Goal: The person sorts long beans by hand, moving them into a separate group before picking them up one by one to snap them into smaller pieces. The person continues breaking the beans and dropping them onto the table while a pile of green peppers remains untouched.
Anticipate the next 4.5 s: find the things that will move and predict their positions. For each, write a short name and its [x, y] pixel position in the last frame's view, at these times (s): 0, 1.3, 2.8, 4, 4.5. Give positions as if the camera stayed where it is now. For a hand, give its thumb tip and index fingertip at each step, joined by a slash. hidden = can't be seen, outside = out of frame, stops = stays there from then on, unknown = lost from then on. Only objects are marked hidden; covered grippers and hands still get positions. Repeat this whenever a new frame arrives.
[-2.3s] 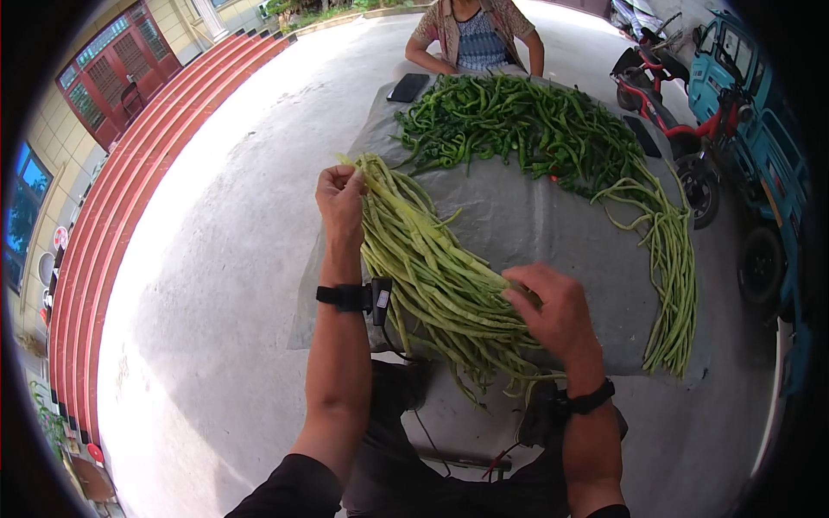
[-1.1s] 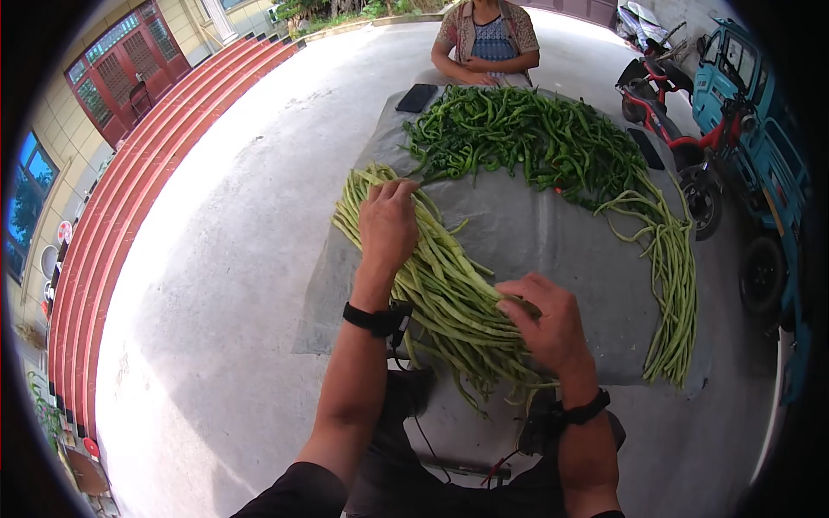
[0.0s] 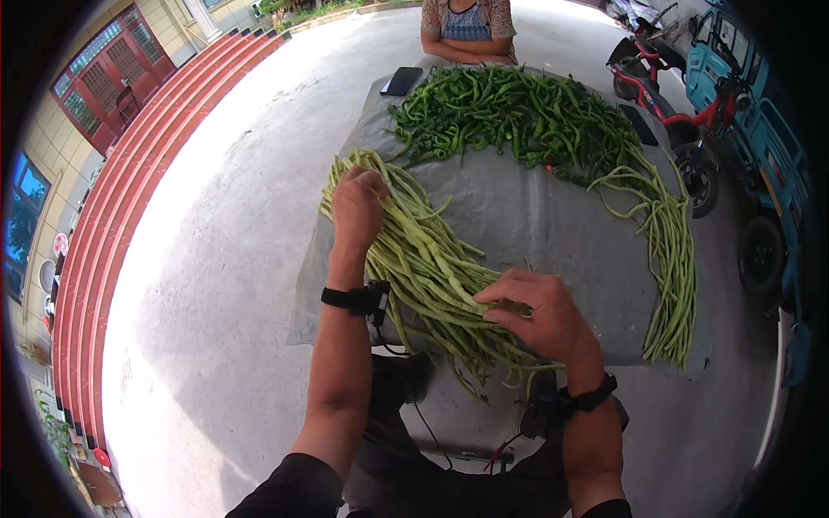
pale green long bean: hidden hidden [616, 268] [555, 250] [471, 209]
left hand: [372, 192]/[379, 191] [384, 176]/[382, 169] [489, 206]/[492, 199] [502, 193]/[504, 199] [368, 154]/[371, 160]
right hand: [489, 316]/[483, 297] [637, 287]/[645, 278] [582, 281]/[588, 269] [560, 273]/[564, 262] [583, 278]/[583, 271]

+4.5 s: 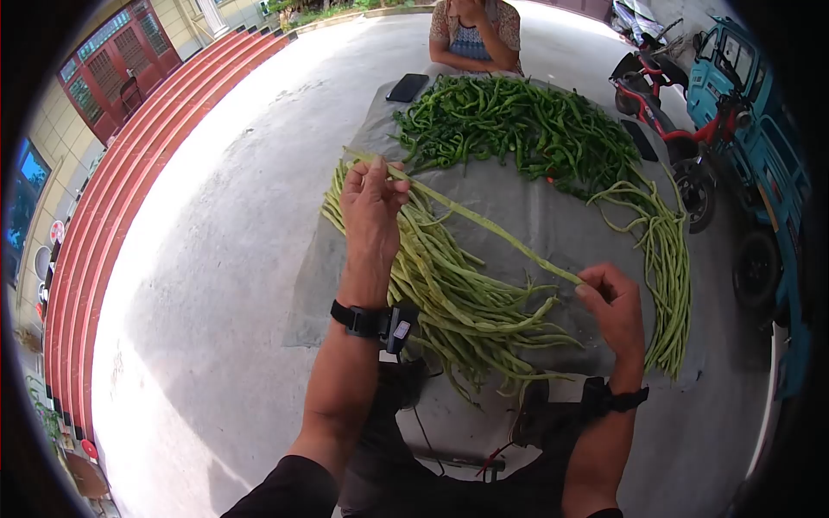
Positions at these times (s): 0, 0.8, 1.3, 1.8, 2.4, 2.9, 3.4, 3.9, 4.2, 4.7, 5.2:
pale green long bean: [477, 219] [405, 279] [407, 281] [409, 282] [428, 290] hidden hidden hidden hidden hidden hidden
pale green long bean: hidden hidden hidden hidden hidden hidden hidden hidden [673, 274] [666, 268] [628, 246]
left hand: [375, 159]/[378, 165] [329, 165]/[331, 168] [346, 175]/[340, 172] [352, 186]/[343, 182] [360, 186]/[353, 181] [367, 178]/[364, 175] [380, 175]/[378, 173] [382, 174]/[379, 174] [382, 173]/[381, 172] [432, 182]/[431, 179] [535, 261]/[542, 242]
right hand: [582, 290]/[582, 283] [535, 343]/[529, 325] [513, 346]/[507, 328] [506, 349]/[508, 335] [521, 348]/[527, 331] [582, 310]/[588, 306] [670, 323]/[681, 321] [668, 321]/[677, 321] [675, 310]/[681, 310] [661, 268]/[657, 264] [628, 273]/[627, 238]

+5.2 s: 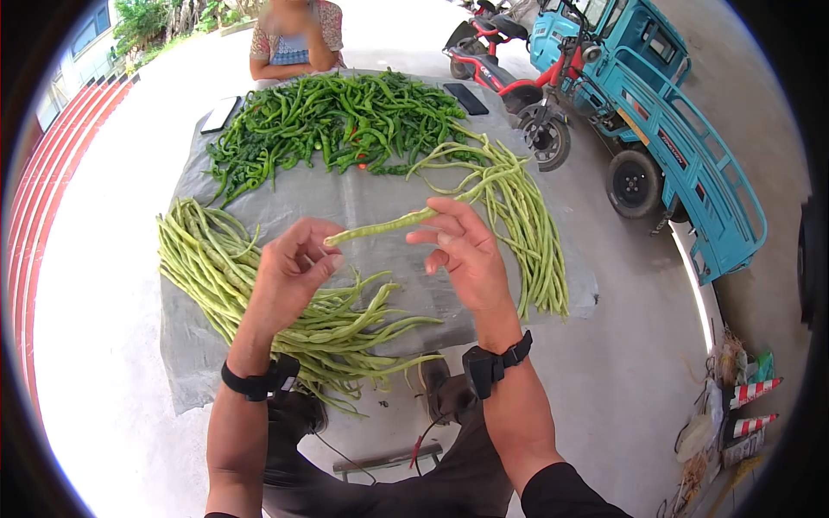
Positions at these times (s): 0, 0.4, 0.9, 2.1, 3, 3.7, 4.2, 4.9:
pale green long bean: [438, 210] [387, 227] [366, 237] [272, 268] [282, 271] [287, 275] [310, 276] [333, 286]
left hand: [338, 259]/[338, 238] [347, 244]/[354, 227] [326, 238]/[340, 227] [157, 227]/[170, 209] [192, 207]/[176, 192] [205, 225]/[211, 213] [223, 237]/[215, 226] [216, 226]/[213, 215]
right hand: [447, 237]/[436, 201] [379, 264]/[369, 219] [381, 259]/[379, 232] [382, 291]/[381, 277] [360, 307]/[357, 293] [359, 307]/[360, 292] [399, 304]/[392, 290] [472, 248]/[478, 236]

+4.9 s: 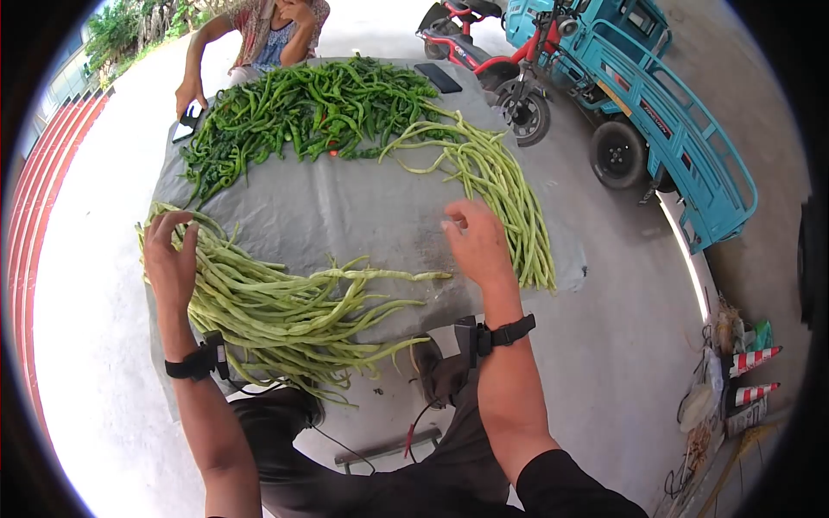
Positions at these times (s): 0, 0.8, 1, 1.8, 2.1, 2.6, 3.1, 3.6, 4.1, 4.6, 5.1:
pale green long bean: hidden hidden [505, 191] [431, 185] [399, 192] [339, 217] [345, 224] [314, 228] [276, 238] [257, 265] [241, 266]
left hand: [190, 227]/[186, 217] [190, 222]/[188, 216] [190, 221]/[187, 216] [237, 222]/[239, 216] [293, 248]/[296, 224] [334, 258]/[334, 227] [284, 239]/[306, 220] [235, 204]/[265, 192] [198, 201]/[214, 200] [157, 215]/[169, 206] [155, 214]/[141, 218]
right hand: [448, 226]/[453, 213] [509, 227]/[509, 214] [500, 208]/[499, 189] [438, 198]/[430, 177] [396, 225]/[391, 182] [352, 250]/[343, 201] [369, 233]/[373, 218] [334, 263]/[338, 250] [339, 262]/[337, 247] [312, 284]/[318, 267] [295, 285]/[300, 277]

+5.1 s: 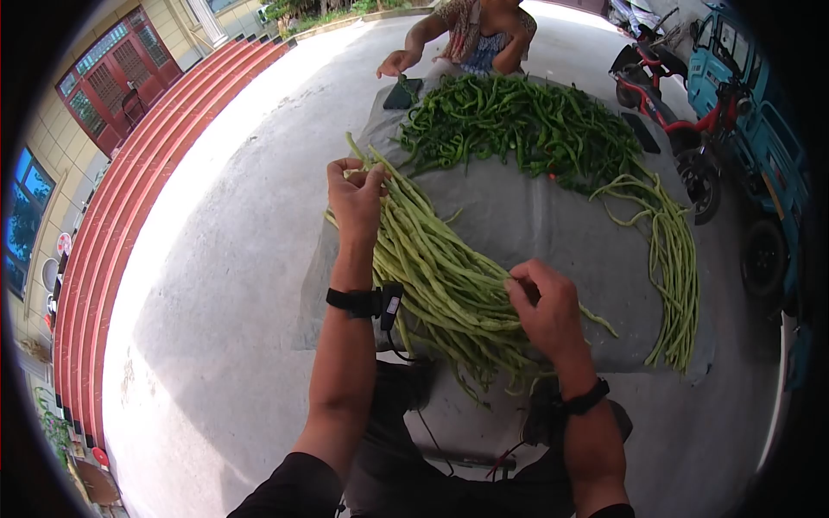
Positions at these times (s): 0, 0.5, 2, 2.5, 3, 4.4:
pale green long bean: [459, 247] [455, 239] [502, 260] hidden hidden hidden
pale green long bean: hidden hidden hidden hidden [691, 292] [605, 256]
left hand: [379, 165]/[360, 162] [387, 174]/[378, 161] [434, 194]/[431, 182] [443, 191]/[442, 182] [435, 190]/[436, 183] [566, 272]/[567, 262]
right hand: [511, 285]/[518, 280] [497, 270]/[503, 264] [631, 266]/[638, 261] [692, 313]/[696, 308] [684, 313]/[695, 308] [605, 258]/[614, 253]

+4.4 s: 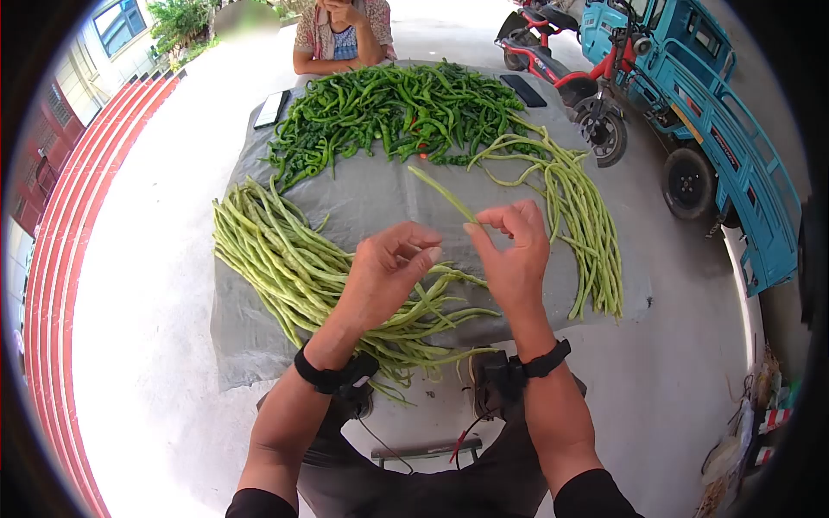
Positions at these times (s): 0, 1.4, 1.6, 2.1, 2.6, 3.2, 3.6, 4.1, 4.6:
pale green long bean: [477, 225] [325, 252] [316, 255] [313, 248] hidden hidden hidden hidden hidden
pale green long bean: hidden hidden hidden hidden hidden hidden hidden [585, 226] [559, 225]
left hand: [436, 253]/[436, 242] [248, 195]/[240, 193] [250, 197]/[243, 189] [253, 203]/[243, 186] [264, 207]/[270, 196] [274, 203]/[281, 198] [279, 200]/[285, 196] [274, 200]/[282, 195] [287, 199]/[295, 197]
right hand: [478, 228]/[486, 219] [387, 282]/[384, 270] [371, 281]/[367, 268] [354, 282]/[351, 271] [359, 280]/[359, 271] [512, 230]/[520, 220] [585, 254]/[592, 243] [587, 251]/[588, 246] [556, 216]/[561, 210]

